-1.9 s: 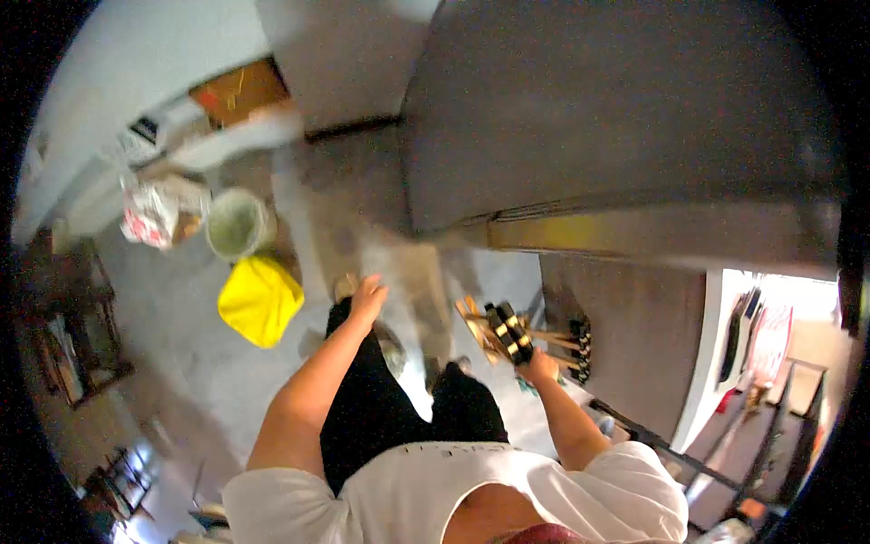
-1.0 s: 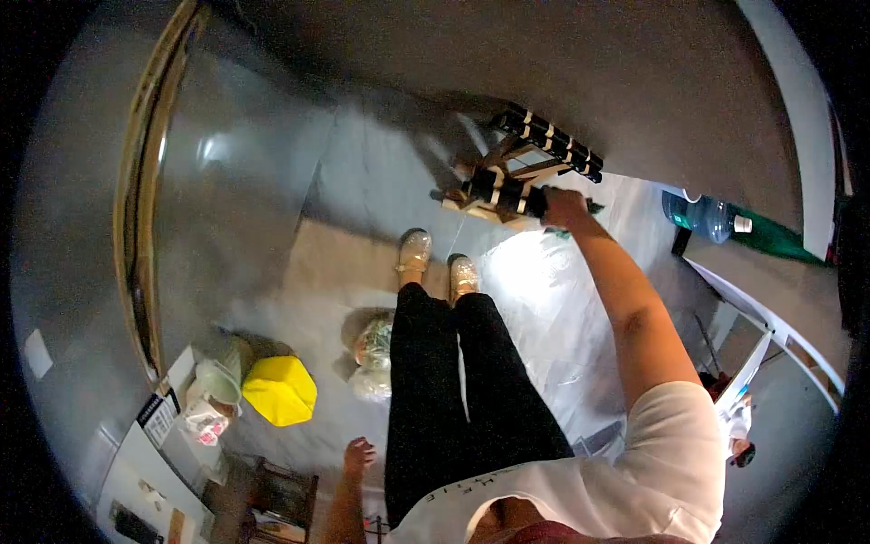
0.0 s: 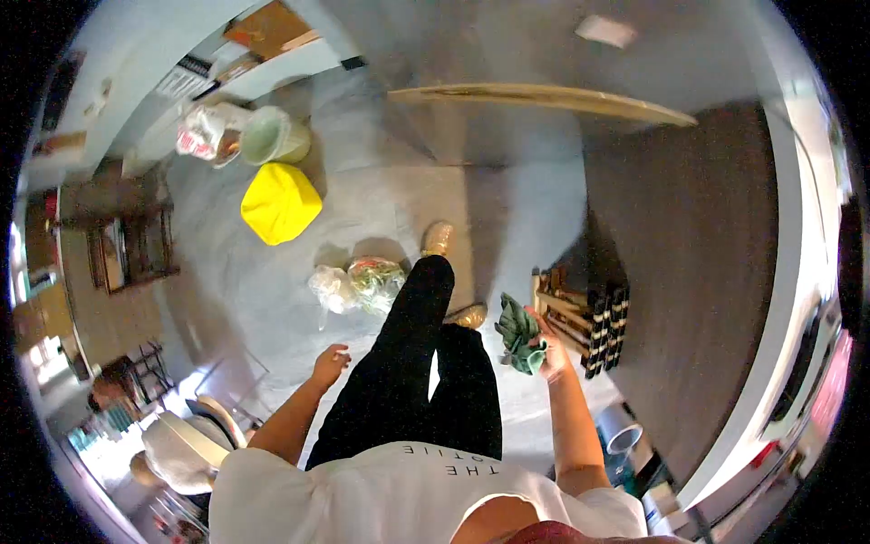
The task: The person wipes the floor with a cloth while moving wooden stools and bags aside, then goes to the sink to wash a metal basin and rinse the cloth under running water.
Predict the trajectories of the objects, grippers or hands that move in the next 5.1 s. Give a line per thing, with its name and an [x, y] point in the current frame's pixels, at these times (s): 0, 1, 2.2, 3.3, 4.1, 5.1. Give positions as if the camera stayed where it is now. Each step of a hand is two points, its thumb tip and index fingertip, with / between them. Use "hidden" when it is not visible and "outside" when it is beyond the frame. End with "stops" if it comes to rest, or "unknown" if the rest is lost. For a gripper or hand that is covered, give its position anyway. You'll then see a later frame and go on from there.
green cloth: [519, 335] [356, 150] [408, 125] [394, 103] [418, 169] [378, 67]
pale green waste bin with liner: [275, 137] [275, 137] [275, 137] [275, 137] [263, 92] [270, 83]
left hand: [346, 358]/[346, 349] [292, 153]/[307, 157] [342, 120]/[343, 127] [341, 106]/[342, 114] [253, 111]/[259, 115] [381, 75]/[383, 62]
right hand: [535, 340]/[520, 312] [344, 141]/[358, 127] [382, 126]/[387, 118] [373, 116]/[370, 102] [391, 172]/[399, 161] [378, 187]/[381, 187]

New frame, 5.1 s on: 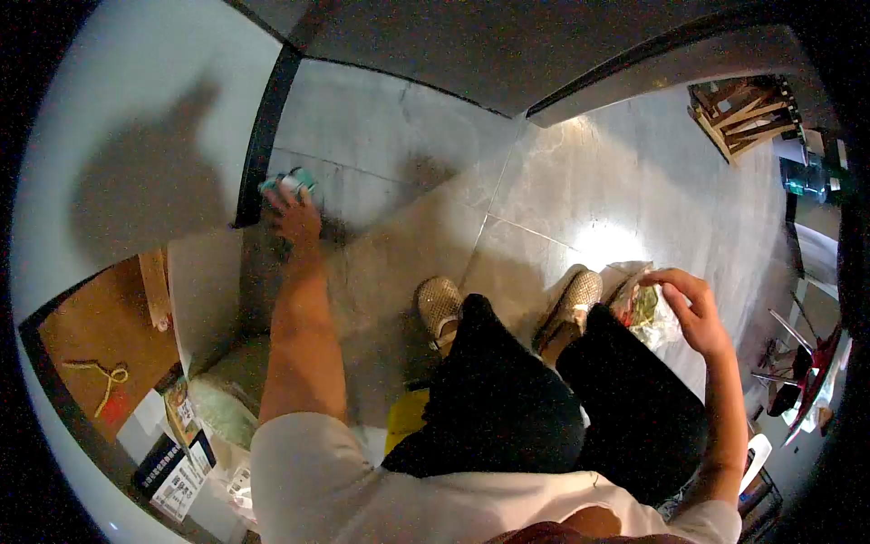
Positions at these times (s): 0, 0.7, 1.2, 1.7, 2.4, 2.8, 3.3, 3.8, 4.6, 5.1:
green cloth: [290, 188] [410, 193] [393, 116] [363, 135] [429, 124] [591, 217] [584, 225] stops
clear plastic bag of vegetable scraps: [644, 309] [644, 309] [644, 309] [644, 309] [644, 309] [644, 309] [627, 311] [657, 381] [645, 422] [641, 416]
small white plastic bag: hidden hidden hidden hidden hidden hidden [577, 374] [577, 374] [623, 399] [640, 434]
left hand: [309, 186]/[286, 174] [441, 206]/[445, 179] [439, 111]/[425, 93] [388, 118]/[376, 105] [450, 138]/[438, 111] [582, 222]/[603, 201] [379, 362]/[376, 334] [350, 405]/[341, 378] [367, 403]/[354, 373] [378, 395]/[363, 364]
right hand: [661, 289]/[649, 280] [671, 300]/[661, 277] [664, 287]/[652, 263] [668, 285]/[657, 263] [669, 282]/[657, 265] [712, 292]/[709, 274] [657, 323]/[660, 325] [682, 412]/[678, 406] [651, 447]/[646, 445] [642, 459]/[642, 460]

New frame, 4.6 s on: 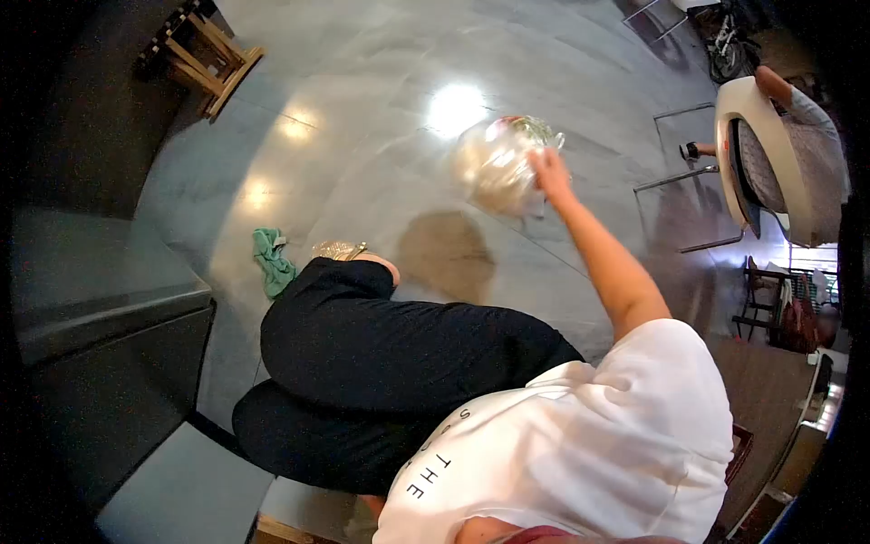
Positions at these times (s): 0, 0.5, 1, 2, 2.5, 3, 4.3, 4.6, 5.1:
green cloth: [273, 261] [273, 261] [273, 261] [345, 132] [257, 248] [267, 301] [295, 119] [264, 217] [188, 252]
small white plastic bag: [495, 171] [569, 131] [588, 130] [588, 130] [588, 130] [588, 130] hidden hidden hidden
left hand: [326, 467]/[312, 463] [316, 460]/[303, 457] [254, 500]/[236, 489] [128, 421]/[120, 407] [133, 414]/[128, 408] [130, 429]/[127, 424] [131, 437]/[128, 435] [125, 417]/[120, 408] [131, 406]/[142, 420]
right hand: [528, 155]/[534, 157] [575, 147]/[585, 142] [475, 202]/[481, 212] [349, 150]/[346, 137] [276, 233]/[264, 235] [281, 287]/[266, 291] [288, 128]/[282, 118] [285, 212]/[267, 218] [191, 245]/[183, 257]

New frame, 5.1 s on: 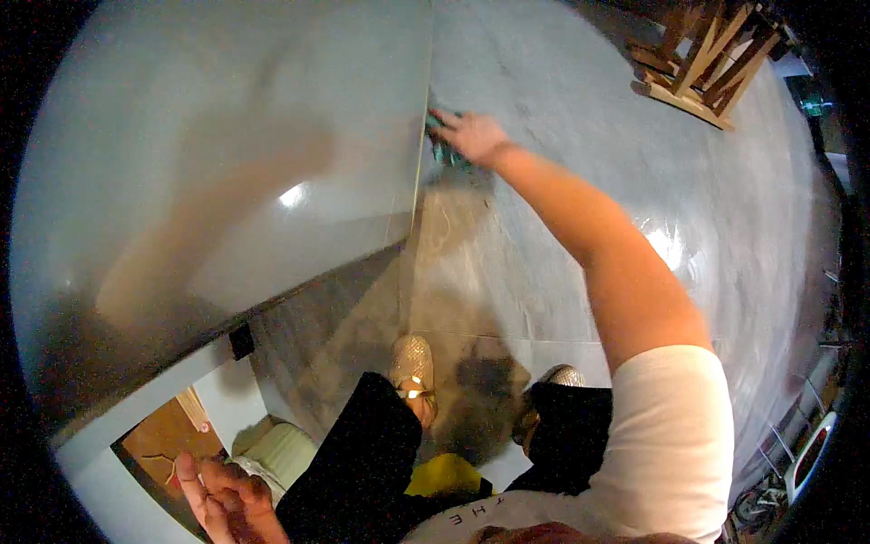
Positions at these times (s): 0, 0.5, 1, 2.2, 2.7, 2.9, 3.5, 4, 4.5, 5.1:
wooden folding stool with black straps: [714, 68] [714, 68] [714, 68] [714, 68] [714, 68] [714, 68] [737, 187] [725, 47] [678, 79] [694, 46]
wooden folding stool with black straps: [669, 41] [669, 41] [669, 41] [796, 96] hidden hidden hidden hidden hidden hidden
green cloth: [447, 140] [598, 81] [469, 121] [516, 199] stops
left hand: [196, 498]/[177, 443] [193, 496]/[176, 440] [195, 487]/[173, 432] [182, 510]/[159, 443] [172, 504]/[154, 442] [171, 503]/[153, 443] [174, 501]/[160, 440] [179, 503]/[161, 443] [189, 489]/[171, 444] [186, 482]/[177, 435]
right hand: [460, 139]/[433, 129] [604, 91]/[604, 75] [492, 131]/[475, 114] [792, 88]/[776, 71] unknown

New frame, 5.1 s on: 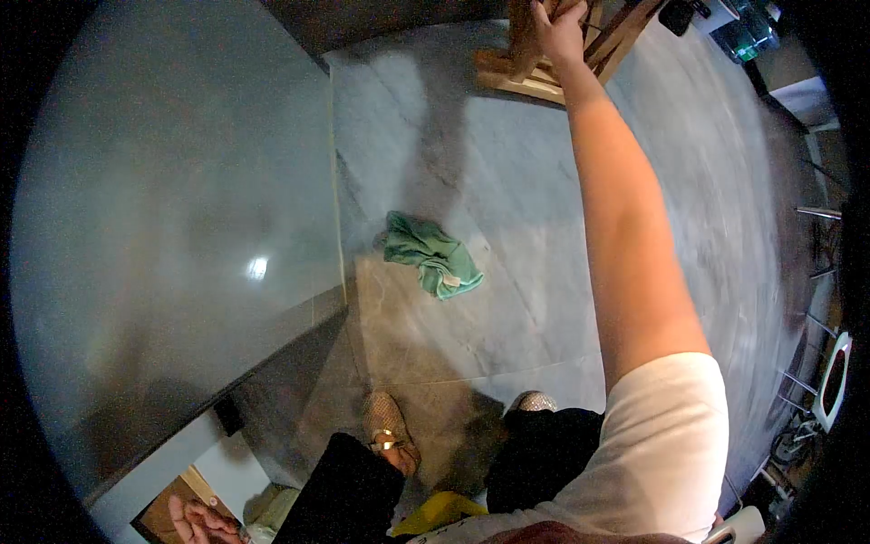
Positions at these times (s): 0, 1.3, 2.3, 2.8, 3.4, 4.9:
wooden folding stool with black straps: [578, 48] [537, 91] stops
green cloth: [431, 256] [426, 248] [377, 297] [625, 235] [353, 168] [394, 145]
left hand: [190, 527]/[180, 495] [184, 516]/[169, 479] [202, 522]/[183, 489] [194, 530]/[179, 496] [197, 535]/[174, 502] [346, 439]/[336, 430]
right hand: outside/[572, 14] [394, 291]/[374, 269] [404, 329]/[377, 312] [610, 240]/[626, 230] [365, 184]/[357, 162] [392, 168]/[387, 147]

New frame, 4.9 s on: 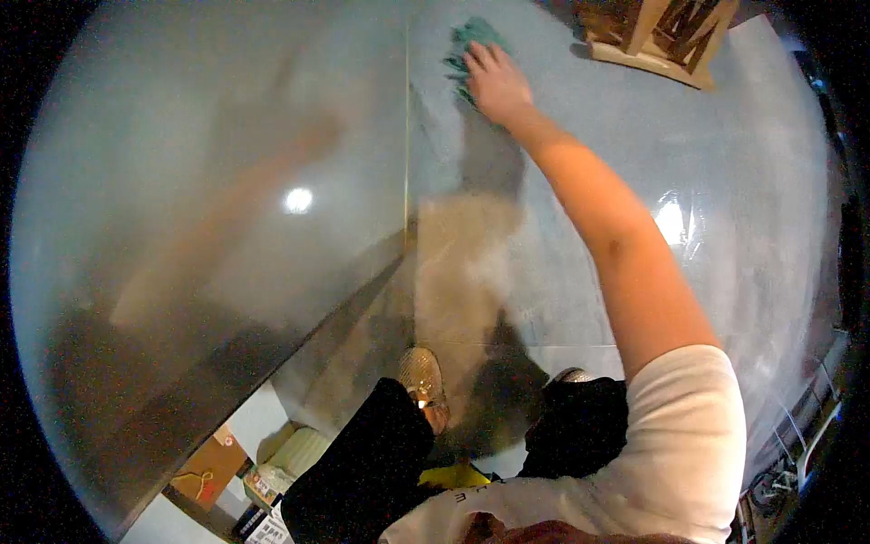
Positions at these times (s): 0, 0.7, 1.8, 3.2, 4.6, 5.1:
green cloth: [474, 54] [715, 206] [776, 289] [745, 166] [766, 254] [704, 298]
left hand: [375, 390]/[363, 378] [436, 261]/[461, 187] [473, 198]/[487, 155] [584, 192]/[544, 107] [564, 191]/[531, 107] [574, 186]/[539, 108]
right hand: [471, 80]/[467, 54] [717, 236]/[718, 213] [766, 293]/[778, 286] [745, 194]/[748, 169] [761, 275]/[766, 262] [699, 329]/[702, 310]

